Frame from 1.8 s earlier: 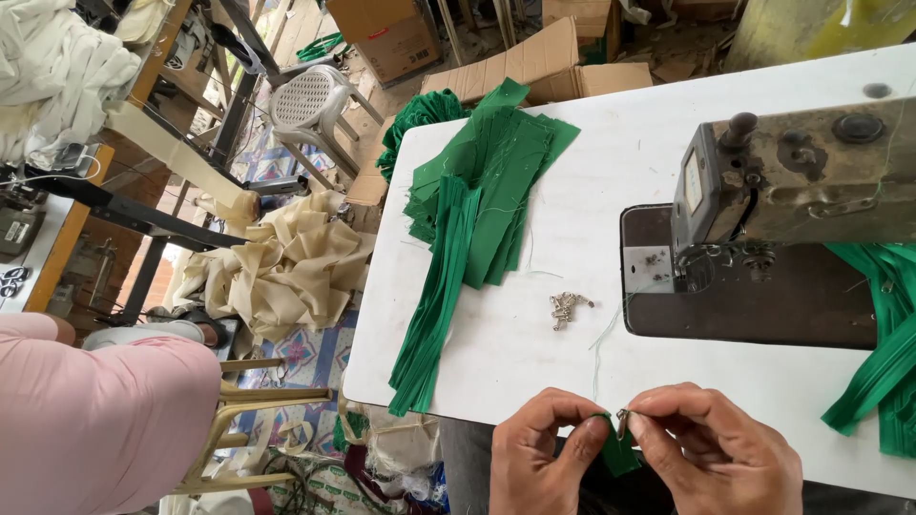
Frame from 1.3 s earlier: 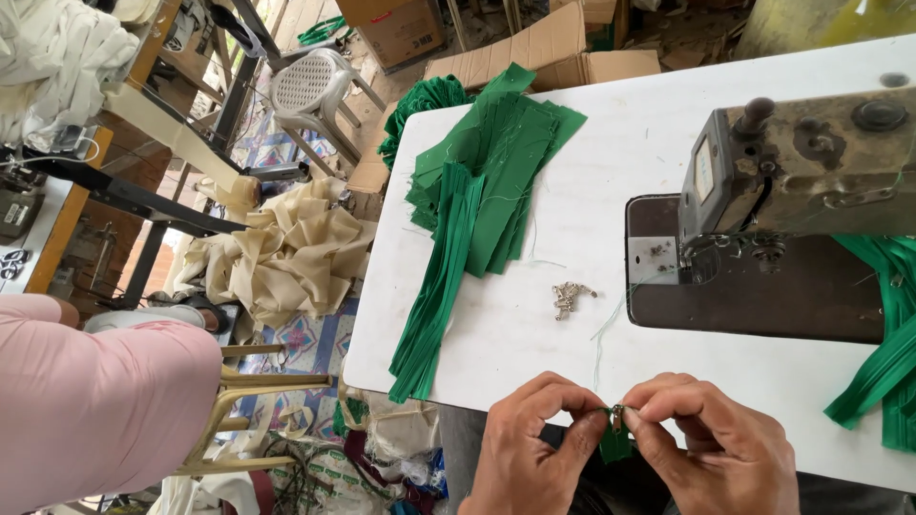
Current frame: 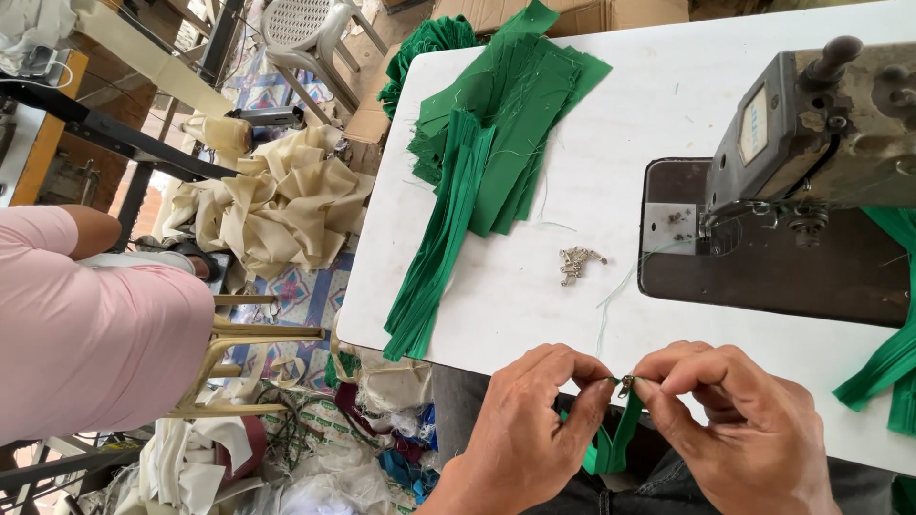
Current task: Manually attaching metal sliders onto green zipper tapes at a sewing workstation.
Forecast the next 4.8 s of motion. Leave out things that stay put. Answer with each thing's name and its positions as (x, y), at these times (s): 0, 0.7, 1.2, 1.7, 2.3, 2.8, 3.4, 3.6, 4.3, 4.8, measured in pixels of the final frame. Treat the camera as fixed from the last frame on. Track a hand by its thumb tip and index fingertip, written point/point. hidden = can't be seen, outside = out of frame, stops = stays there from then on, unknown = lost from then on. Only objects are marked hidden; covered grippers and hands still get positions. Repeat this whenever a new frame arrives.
green zipper tape: (613, 446) (606, 447) (621, 420) (619, 429) (606, 436) (616, 431) (622, 428) (621, 400) (625, 402) (612, 407)
left hand: (607, 386)/(607, 384) (610, 384)/(611, 385) (625, 374)/(624, 383) (617, 364)/(617, 377) (612, 365)/(612, 381) (622, 368)/(618, 372) (621, 370)/(619, 378) (620, 368)/(618, 378) (618, 369)/(617, 382) (611, 363)/(607, 376)
right hand: (646, 394)/(667, 392) (646, 396)/(665, 396) (648, 385)/(653, 407) (641, 392)/(629, 380) (634, 385)/(619, 385) (641, 380)/(626, 385) (635, 387)/(637, 369) (635, 394)/(627, 372) (634, 394)/(633, 380) (622, 408)/(617, 375)

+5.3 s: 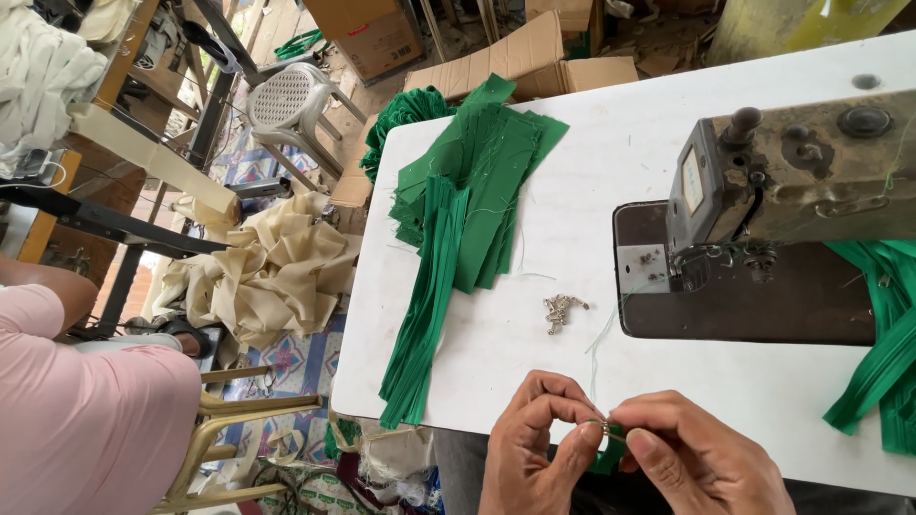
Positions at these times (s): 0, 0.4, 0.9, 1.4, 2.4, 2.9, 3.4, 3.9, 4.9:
green zipper tape: (608, 455) (604, 452) (613, 440) (612, 440) (613, 443) (613, 449) (617, 443) (611, 416) (611, 459)
metal zipper slider: (604, 429) (603, 428) (615, 430) (616, 427) (611, 429) (613, 436) (619, 415) (619, 421) (621, 435)
left hand: (596, 415)/(595, 428) (593, 414)/(593, 427) (600, 417)/(602, 418) (600, 418)/(605, 420) (601, 419)/(604, 425) (606, 429)/(605, 430) (614, 415)/(618, 418) (622, 416)/(621, 407) (605, 421)/(608, 427)
right hand: (631, 428)/(611, 415) (624, 448)/(616, 416) (616, 437)/(634, 451) (627, 430)/(633, 420) (630, 442)/(614, 418) (626, 445)/(608, 427) (635, 423)/(633, 415) (633, 419)/(622, 407) (629, 446)/(628, 418)

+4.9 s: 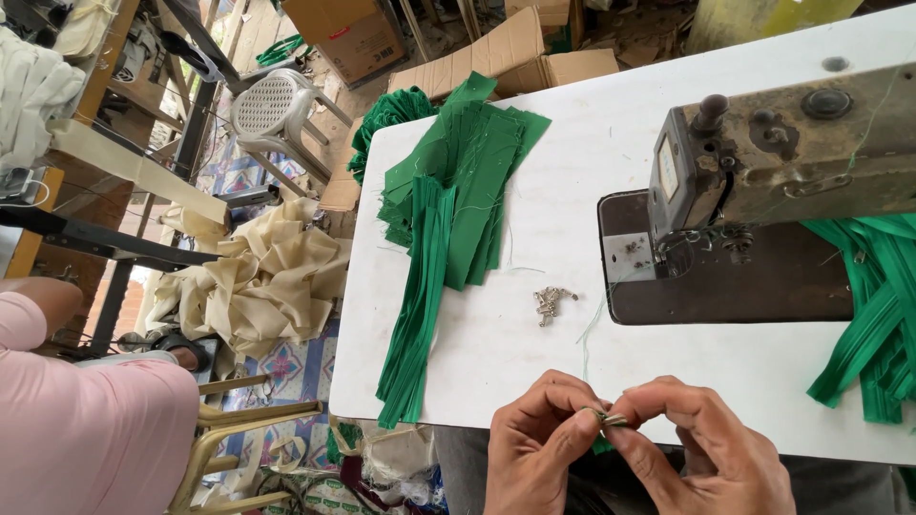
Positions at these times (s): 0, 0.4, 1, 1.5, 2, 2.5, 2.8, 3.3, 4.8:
green zipper tape: (603, 443) (615, 437) (605, 416) (599, 396) (579, 399) (584, 400) (593, 384) (589, 403) (593, 413)
metal zipper slider: (611, 419) (624, 432) (621, 380) (613, 346) (591, 343) (596, 344) (596, 347) (598, 351) (620, 384)
left hand: (594, 406)/(598, 412) (609, 415)/(606, 420) (602, 365)/(604, 377) (597, 341)/(596, 348) (584, 337)/(584, 338) (594, 349)/(588, 336) (598, 340)/(598, 335) (599, 360)/(587, 327) (607, 382)/(594, 349)
right hand: (620, 430)/(618, 403) (627, 424)/(636, 418) (627, 385)/(630, 360) (630, 342)/(621, 330) (604, 353)/(598, 338) (608, 348)/(606, 352) (616, 346)/(606, 338) (616, 357)/(610, 349) (632, 387)/(605, 373)

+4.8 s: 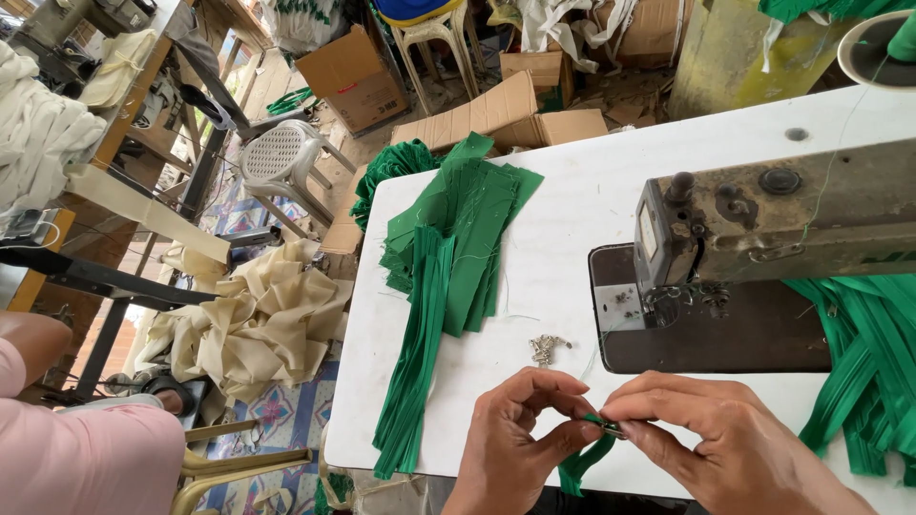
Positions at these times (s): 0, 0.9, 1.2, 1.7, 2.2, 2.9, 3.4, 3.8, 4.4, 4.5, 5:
green zipper tape: (587, 456) (590, 467) (596, 463) (613, 458) (603, 458) (619, 475) (619, 460) (606, 459) (619, 483) (614, 470) (597, 452)
left hand: (599, 426)/(586, 393) (605, 430)/(594, 407) (605, 427)/(587, 399) (610, 426)/(597, 395) (607, 423)/(590, 387) (621, 427)/(599, 405) (629, 431)/(591, 388) (619, 429)/(588, 396) (628, 444)/(596, 406) (617, 440)/(588, 402) (607, 453)/(580, 386)
right hand: (623, 430)/(597, 417) (631, 451)/(605, 416) (627, 446)/(609, 421) (629, 435)/(611, 416) (633, 439)/(624, 406) (634, 420)/(630, 429) (639, 421)/(635, 430) (633, 434)/(630, 426) (634, 429)/(636, 447) (638, 433)/(622, 427) (627, 452)/(603, 416)

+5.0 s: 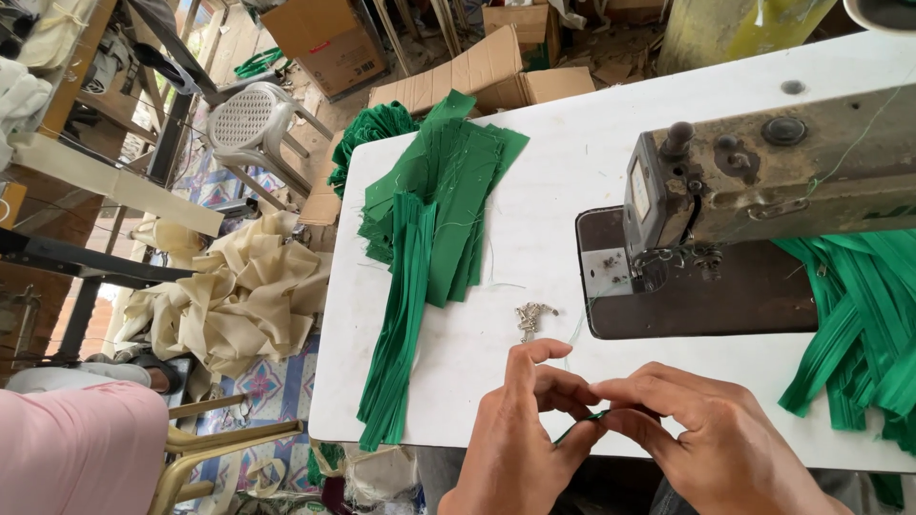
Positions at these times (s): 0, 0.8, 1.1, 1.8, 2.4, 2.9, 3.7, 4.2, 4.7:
green zipper tape: (584, 423) (587, 439) (589, 433) (579, 446) (585, 431) (587, 442) (607, 455) (619, 475) (622, 460)
metal zipper slider: (598, 415) (602, 419) (601, 414) (610, 442) (605, 421) (612, 425) (606, 426) (610, 426) (616, 420)
left hand: (594, 424)/(567, 358) (589, 419)/(591, 417) (560, 419)/(579, 418) (599, 429)/(587, 446) (594, 429)/(587, 444) (605, 431)/(590, 457) (610, 434)/(584, 413) (616, 441)/(603, 406) (620, 447)/(618, 454)
right hand: (614, 422)/(589, 387) (613, 411)/(616, 426) (621, 402)/(621, 414) (616, 414)/(610, 424) (631, 423)/(615, 408) (624, 419)/(613, 429) (620, 424)/(618, 436) (628, 423)/(617, 424) (635, 406)/(628, 409)

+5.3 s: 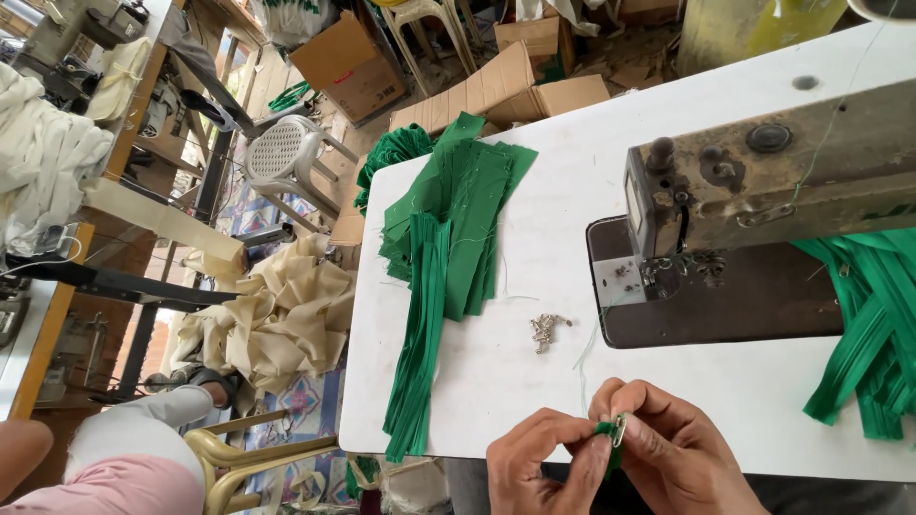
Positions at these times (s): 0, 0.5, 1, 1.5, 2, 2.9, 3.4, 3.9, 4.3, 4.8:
green zipper tape: (611, 448) (607, 444) (587, 452) (617, 467) (603, 453) (607, 446) (611, 447) (621, 441) (624, 438) (621, 446)
metal zipper slider: (618, 429) (611, 424) (610, 428) (614, 433) (613, 427) (612, 416) (619, 400) (625, 406) (624, 407) (630, 416)
left hand: (607, 432)/(605, 432) (596, 435)/(596, 441) (606, 431)/(603, 437) (616, 432)/(611, 427) (609, 411)/(603, 403) (610, 416)/(604, 414) (614, 400)/(614, 403) (617, 408)/(592, 379) (624, 412)/(600, 393) (627, 422)/(597, 397)
right hand: (627, 410)/(615, 418) (619, 416)/(626, 429) (620, 420)/(626, 434) (618, 421)/(622, 443) (606, 412)/(602, 415) (626, 430)/(619, 406) (633, 409)/(625, 406) (641, 415)/(633, 410) (640, 419)/(635, 415) (640, 420)/(638, 423)

